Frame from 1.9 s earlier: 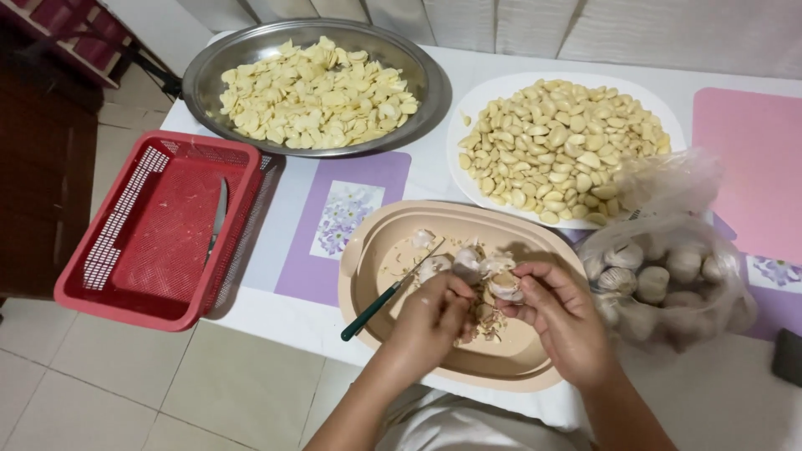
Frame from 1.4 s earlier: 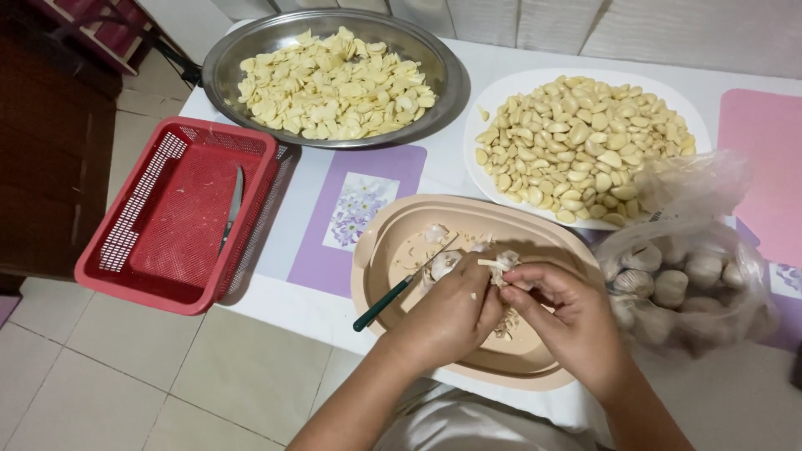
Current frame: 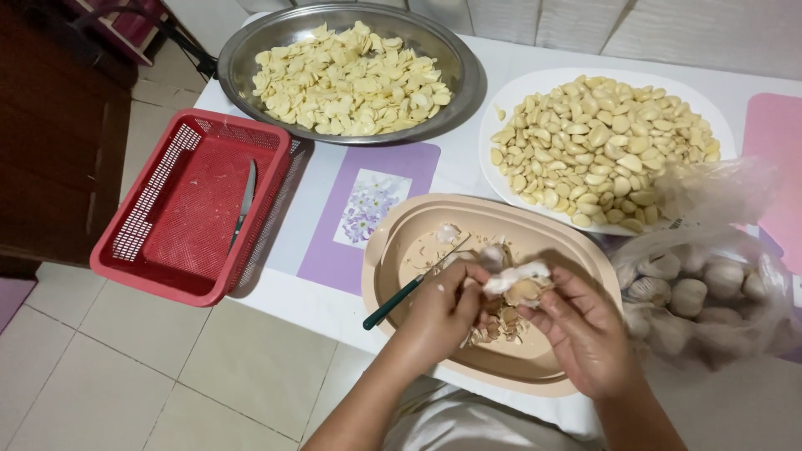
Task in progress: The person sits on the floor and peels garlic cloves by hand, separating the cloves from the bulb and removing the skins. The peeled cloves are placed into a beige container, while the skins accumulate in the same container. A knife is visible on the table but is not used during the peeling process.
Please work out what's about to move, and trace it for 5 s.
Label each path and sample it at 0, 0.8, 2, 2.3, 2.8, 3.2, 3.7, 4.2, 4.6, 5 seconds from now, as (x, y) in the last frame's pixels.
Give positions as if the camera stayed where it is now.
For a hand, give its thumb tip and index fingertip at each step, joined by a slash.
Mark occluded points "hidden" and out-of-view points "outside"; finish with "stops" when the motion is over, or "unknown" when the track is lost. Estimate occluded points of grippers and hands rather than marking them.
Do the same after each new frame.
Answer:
partly split garlic bulb: (521, 284) (519, 286) (521, 278) (506, 274) (515, 278) (517, 296) (501, 261) (512, 290) (532, 287) (534, 314)
left hand: (478, 287)/(492, 284) (506, 312)/(496, 303) (505, 298)/(505, 274) (475, 283)/(487, 273) (516, 309)/(506, 263) (523, 318)/(511, 264) (498, 277)/(494, 238) (509, 273)/(510, 294) (499, 266)/(498, 268) (421, 254)/(421, 229)
right hand: (545, 300)/(544, 258) (522, 308)/(522, 265) (521, 303)/(523, 260) (514, 300)/(513, 259) (526, 289)/(526, 261) (512, 308)/(516, 277) (520, 255)/(509, 234) (546, 263)/(514, 261) (552, 264)/(532, 274) (525, 314)/(515, 313)

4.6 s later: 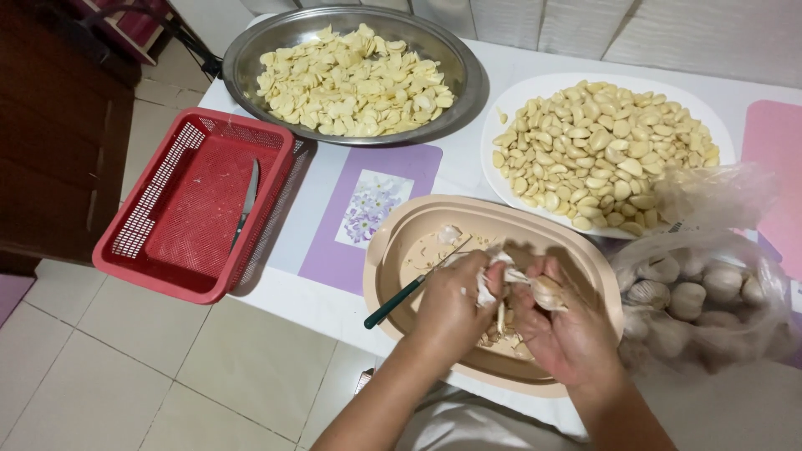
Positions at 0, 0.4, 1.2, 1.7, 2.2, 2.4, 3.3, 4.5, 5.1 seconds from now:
green-handled knife: (417, 282) (426, 276) (442, 266) (473, 285) (479, 287) (478, 279) (476, 279) (411, 256) (421, 267)
partly split garlic bulb: (533, 288) (534, 316) hidden hidden hidden hidden hidden hidden hidden
pinkish-white garlic bulb: (493, 260) (493, 260) (530, 262) (537, 258) (542, 252) (548, 247) (543, 250) (523, 265) (505, 284)
left hand: (500, 267)/(499, 269) (422, 255)/(423, 230) (415, 308)/(444, 266) (433, 338)/(463, 288) (455, 343)/(479, 285) (441, 329)/(475, 277) (433, 334)/(465, 279) (396, 281)/(407, 251) (493, 291)/(497, 268)
right hand: (552, 266)/(533, 275) (525, 315)/(515, 315) (540, 279)/(524, 234) (533, 277)/(529, 234) (533, 269)/(542, 227) (532, 264)/(546, 223) (533, 267)/(537, 229) (531, 279)/(527, 230) (507, 301)/(511, 264)

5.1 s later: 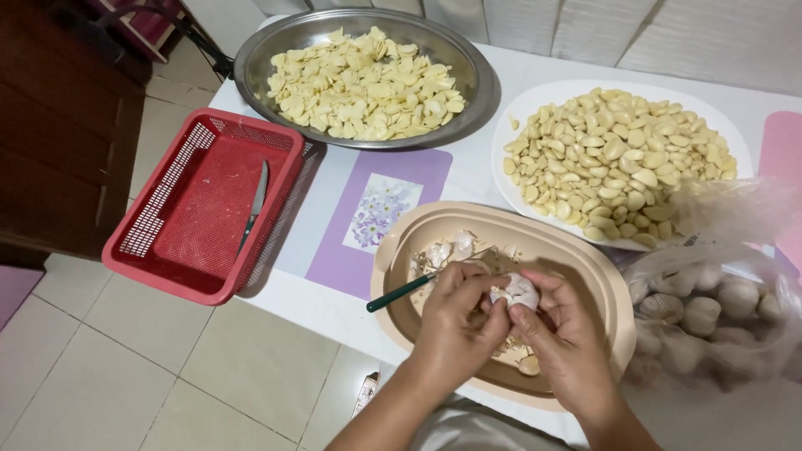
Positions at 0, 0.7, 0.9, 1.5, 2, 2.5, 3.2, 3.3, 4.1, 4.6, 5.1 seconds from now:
pinkish-white garlic bulb: (515, 294) (522, 307) (531, 321) (526, 336) (543, 298) (514, 296) (522, 319) (521, 319) (526, 288) (541, 305) (535, 289)
left hand: (503, 301)/(507, 278) (507, 303)/(530, 276) (513, 320)/(535, 309) (513, 333)/(512, 329) (444, 298)/(455, 290) (513, 312)/(514, 273) (510, 328)/(517, 313) (509, 324)/(517, 312) (490, 265)/(507, 261) (532, 309)/(540, 259) (529, 295)/(526, 287)
right hand: (516, 311)/(521, 273) (535, 298)/(518, 264) (552, 285)/(513, 273) (532, 294)/(501, 291) (570, 279)/(538, 273) (529, 308)/(513, 272) (521, 317)/(520, 302) (518, 314)/(518, 306) (558, 265)/(534, 260) (552, 295)/(539, 287) (557, 288)/(544, 280)

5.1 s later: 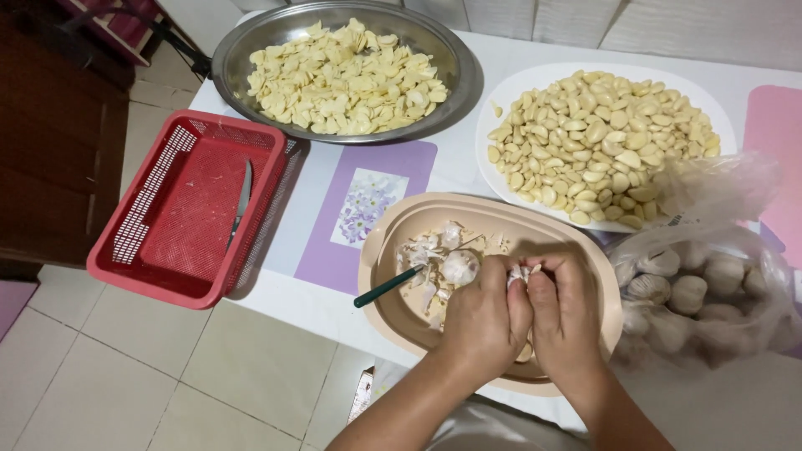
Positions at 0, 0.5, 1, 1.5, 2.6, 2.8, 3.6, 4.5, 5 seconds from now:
pinkish-white garlic bulb: (520, 276) (554, 268) (528, 264) (507, 281) (508, 289) (504, 293) (507, 290) (512, 292) (503, 295)
left hand: (513, 282)/(511, 274) (494, 278)/(508, 269) (534, 272)/(528, 254) (484, 257)/(502, 268) (505, 304)/(509, 270) (498, 295)/(498, 271) (502, 298)/(502, 276) (497, 287)/(500, 287) (494, 299)/(493, 289)
right hand: (540, 273)/(529, 266) (588, 247)/(547, 247) (549, 256)/(539, 251) (516, 272)/(511, 264) (518, 303)/(506, 271) (507, 311)/(498, 278) (509, 304)/(501, 277) (512, 304)/(504, 278) (504, 310)/(493, 289)

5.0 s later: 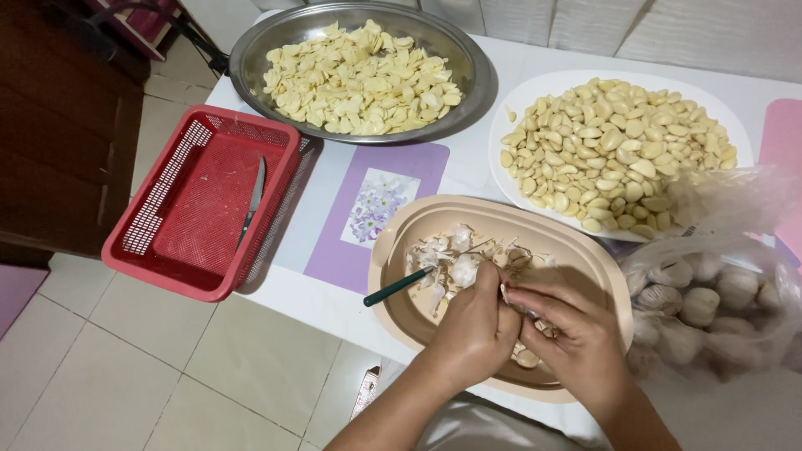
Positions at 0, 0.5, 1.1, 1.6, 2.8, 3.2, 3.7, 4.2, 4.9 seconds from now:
pinkish-white garlic bulb: (516, 301) (519, 296) (525, 295) (512, 297) (533, 309) (555, 280) (537, 275) (535, 244) (556, 258)
left hand: (507, 305)/(505, 294) (499, 293)/(508, 286) (519, 304)/(512, 288) (516, 310)/(505, 292) (533, 319)/(524, 301) (522, 303)/(513, 302) (542, 289)/(525, 259) (537, 242)/(522, 231) (538, 259)/(533, 246)
right hand: (517, 315)/(506, 295) (520, 303)/(511, 280) (528, 308)/(534, 299) (523, 310)/(524, 296) (544, 306)/(530, 290) (550, 300)/(550, 259) (535, 293)/(526, 250) (558, 230)/(528, 219) (563, 242)/(552, 232)

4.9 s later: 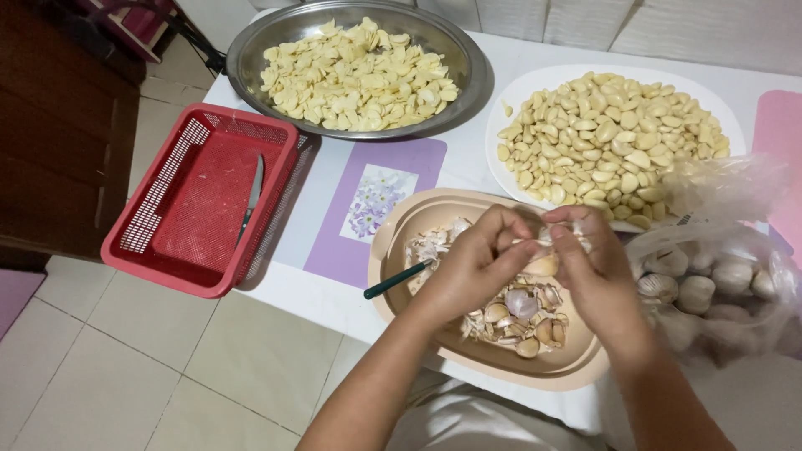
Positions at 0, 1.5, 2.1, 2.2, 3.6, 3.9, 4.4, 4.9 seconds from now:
green-handled knife: (427, 263) (425, 262) (424, 266) (452, 281) (497, 299) (501, 300) (441, 267) (423, 274)
off-white garlic bulb: hidden (468, 263) (505, 257) (522, 258) (546, 271) (545, 263) (558, 256) (531, 288)
left hand: (533, 247)/(529, 235) (419, 253)/(420, 224) (406, 292)/(424, 260) (434, 298)/(450, 268) (472, 334)/(490, 298) (480, 332)/(497, 295) (420, 291)/(434, 257) (517, 276)/(527, 268)
right hand: (558, 231)/(547, 222) (465, 250)/(467, 229) (493, 287)/(499, 244) (507, 276)/(511, 235) (536, 292)/(532, 245) (532, 281)/(536, 238) (541, 275)/(555, 229) (510, 310)/(519, 263)

